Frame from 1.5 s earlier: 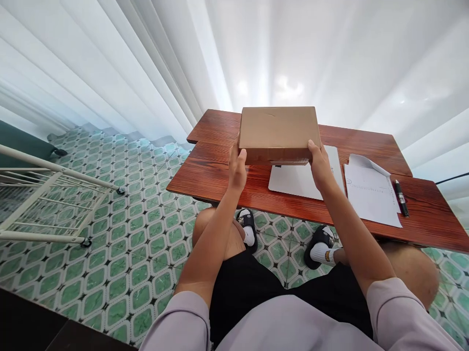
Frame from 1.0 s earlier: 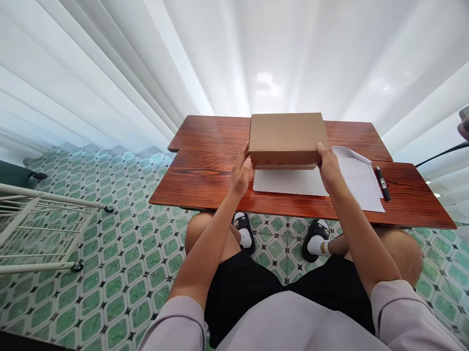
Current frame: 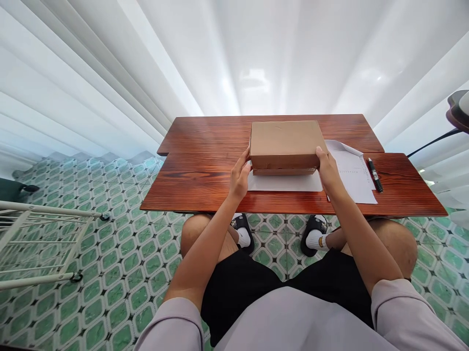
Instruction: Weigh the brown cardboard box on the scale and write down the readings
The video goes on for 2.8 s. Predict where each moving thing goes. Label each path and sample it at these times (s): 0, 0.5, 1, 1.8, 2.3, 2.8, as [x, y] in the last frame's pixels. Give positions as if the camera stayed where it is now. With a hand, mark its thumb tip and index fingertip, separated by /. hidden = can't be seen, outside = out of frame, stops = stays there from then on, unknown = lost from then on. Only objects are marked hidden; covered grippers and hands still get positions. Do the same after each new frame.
left hand: [250, 163]/[253, 149] [248, 162]/[251, 149] [248, 180]/[249, 168] [287, 232]/[286, 242] [291, 262]/[289, 264] unknown
right hand: [318, 147]/[312, 144] [317, 147]/[313, 147] [330, 160]/[315, 139] [252, 225]/[261, 222] [255, 212]/[265, 218] [270, 176]/[266, 148]

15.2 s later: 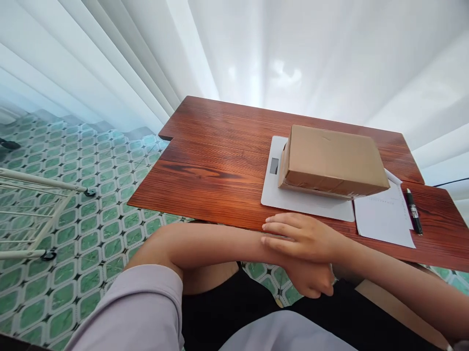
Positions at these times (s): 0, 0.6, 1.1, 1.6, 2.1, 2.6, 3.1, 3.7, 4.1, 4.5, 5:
brown cardboard box: [332, 163] [332, 163] [332, 163] [328, 163] [330, 163] [326, 164] [298, 152] [245, 143] [223, 148] [220, 152] [211, 156]
left hand: [326, 250]/[329, 253] [322, 238]/[325, 250] [276, 163]/[272, 143] [300, 174]/[290, 153] [301, 178]/[295, 157] [299, 180]/[293, 159] [262, 174]/[259, 155] [198, 169]/[199, 148] [168, 166]/[175, 149] [159, 163]/[173, 160] [165, 169]/[137, 150]
right hand: [274, 250]/[260, 248] [386, 195]/[381, 183] unknown

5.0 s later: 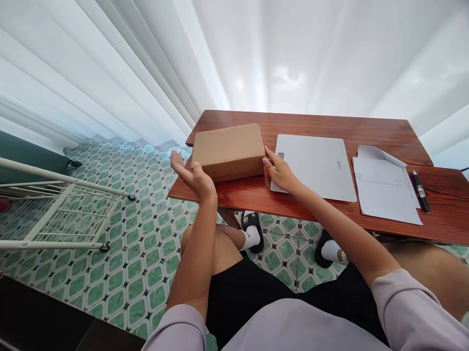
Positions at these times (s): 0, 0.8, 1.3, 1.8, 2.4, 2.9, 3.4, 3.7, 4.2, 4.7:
black pen: [421, 191] [421, 191] [424, 179] [466, 183] [457, 183] [452, 183] stops
left hand: [196, 163]/[177, 150] [351, 202]/[379, 203] [405, 222]/[415, 219] [398, 222]/[405, 220] [408, 224]/[404, 220] stops
right hand: [264, 158]/[260, 146] [408, 179]/[413, 177] [415, 181]/[407, 178] [439, 171]/[432, 178] [404, 172]/[413, 186] stops

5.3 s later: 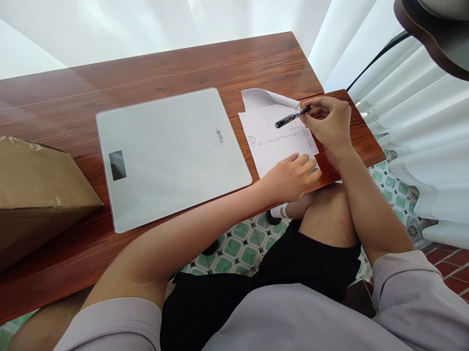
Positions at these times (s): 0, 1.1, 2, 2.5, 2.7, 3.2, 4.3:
brown cardboard box: [35, 195] [35, 195] [35, 195] [35, 195] [35, 195] outside outside
black pen: [295, 116] [277, 127] [268, 133] [244, 149] stops
left hand: [311, 180]/[311, 175] [314, 177]/[313, 178] outside unknown
right hand: [299, 115]/[300, 107] [298, 107]/[296, 116] [278, 128]/[274, 129] [47, 143]/[28, 128] outside outside outside

